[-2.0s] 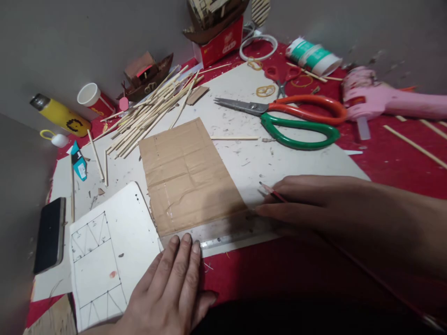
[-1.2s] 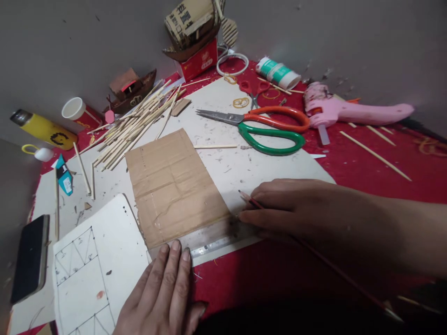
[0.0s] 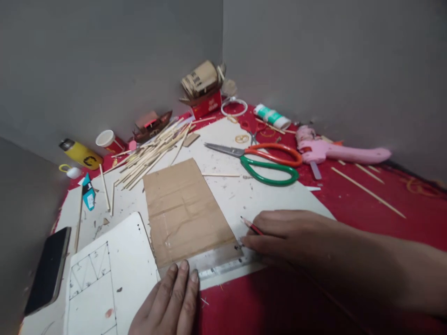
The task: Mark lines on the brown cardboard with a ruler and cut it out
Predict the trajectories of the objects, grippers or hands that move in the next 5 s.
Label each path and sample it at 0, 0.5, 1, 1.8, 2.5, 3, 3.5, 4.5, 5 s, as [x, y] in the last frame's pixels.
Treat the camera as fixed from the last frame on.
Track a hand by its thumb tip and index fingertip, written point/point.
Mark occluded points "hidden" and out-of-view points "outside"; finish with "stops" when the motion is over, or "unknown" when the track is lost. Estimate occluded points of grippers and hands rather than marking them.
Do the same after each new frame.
clear plastic ruler: [215, 262] [214, 263] [215, 261] [215, 261] [215, 261] [216, 259] [200, 266] [176, 271] [176, 272]
red pencil: [293, 261] [301, 268] [311, 277] [300, 268] [310, 275] [288, 273] [258, 270] [213, 240] [215, 242]
left hand: [187, 308]/[194, 275] outside/[198, 278] outside/[197, 279] outside/[197, 278] outside/[196, 281] outside/[198, 280] outside/[199, 282] [215, 325]/[201, 279] [216, 326]/[200, 279]

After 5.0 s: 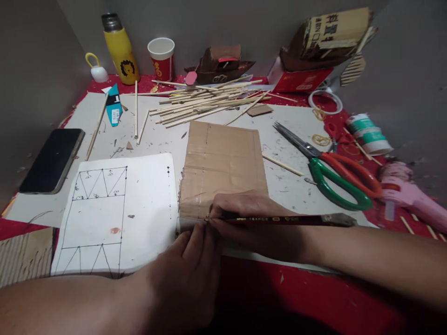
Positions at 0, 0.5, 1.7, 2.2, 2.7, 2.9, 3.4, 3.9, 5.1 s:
clear plastic ruler: [192, 225] [218, 230] [230, 232] [233, 233] [234, 233] [234, 234] [239, 235] [248, 245] [195, 151]
red pencil: [281, 220] [310, 227] [377, 239] [389, 241] [395, 241] [397, 241] outside [376, 258] [433, 244]
left hand: [225, 285]/[221, 243] [223, 285]/[222, 242] [232, 294]/[221, 243] [234, 292]/[222, 243] [232, 289]/[221, 243] [232, 294]/[221, 243] [227, 286]/[224, 250] [214, 260]/[228, 245] [184, 181]/[168, 143]
right hand: [212, 220]/[222, 232] [230, 222]/[244, 234] [264, 226]/[279, 240] [276, 226]/[288, 244] [281, 228]/[292, 245] [280, 228]/[292, 243] [330, 205]/[298, 207] [294, 214]/[275, 200] [305, 195]/[286, 176]

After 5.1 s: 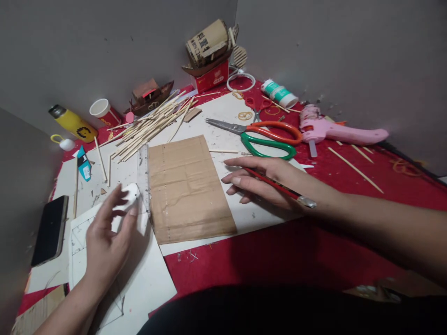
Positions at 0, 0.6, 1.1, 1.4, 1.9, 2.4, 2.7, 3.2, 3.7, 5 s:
brown cardboard sheet: [189, 188] [192, 198] [177, 167] [166, 162] [99, 158] [77, 153] [81, 155] [79, 155] [78, 159] [105, 192]
red pencil: [278, 186] [281, 174] hidden [442, 237] [207, 201] [189, 198] stops
large scissors with green and orange handles: [254, 134] [254, 134] [254, 134] [254, 134] [254, 134] [245, 138] [239, 133] [223, 122] [192, 132] [253, 175]
left hand: [139, 209]/[122, 185] [161, 220]/[164, 203] [183, 261]/[169, 197] [176, 246]/[160, 188] [118, 216]/[109, 180] [92, 196]/[101, 181] [88, 203]/[101, 184] [92, 203]/[102, 185] [114, 206]/[125, 193] [143, 269]/[153, 272]
right hand: [228, 178]/[220, 166] [225, 183]/[215, 165] [285, 202]/[243, 199] [263, 183]/[226, 188] [186, 186]/[182, 173] [237, 141]/[230, 130] [236, 137]/[233, 128] [177, 162]/[182, 158] [102, 205]/[107, 158] [179, 249]/[171, 221]

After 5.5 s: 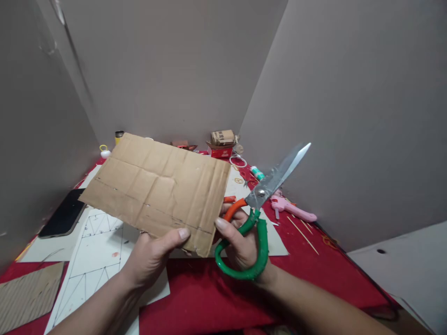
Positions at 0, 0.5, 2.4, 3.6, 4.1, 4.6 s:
brown cardboard sheet: [161, 193] [78, 182] [84, 207] [97, 209] [99, 209] [134, 180]
large scissors with green and orange handles: [254, 203] [204, 236] [195, 245] hidden hidden [203, 227]
left hand: [185, 228]/[189, 232] [138, 206]/[149, 219] [156, 211]/[170, 232] [166, 216]/[179, 234] [168, 215]/[179, 232] [197, 243]/[197, 246]
right hand: [217, 218]/[210, 209] [197, 271]/[180, 251] [190, 271]/[194, 284] unknown

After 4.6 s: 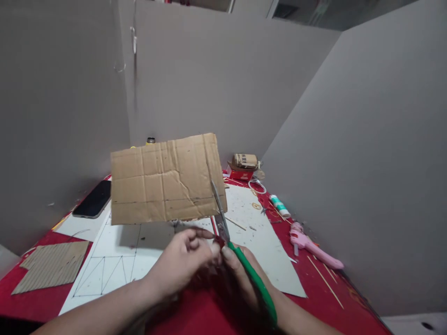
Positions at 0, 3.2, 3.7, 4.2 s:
brown cardboard sheet: [169, 181] [192, 218] [189, 217] [188, 219]
large scissors with green and orange handles: [226, 238] hidden hidden [238, 257]
left hand: [226, 248]/[221, 253] [206, 191]/[207, 193] [206, 193]/[209, 196] [203, 193]/[204, 196]

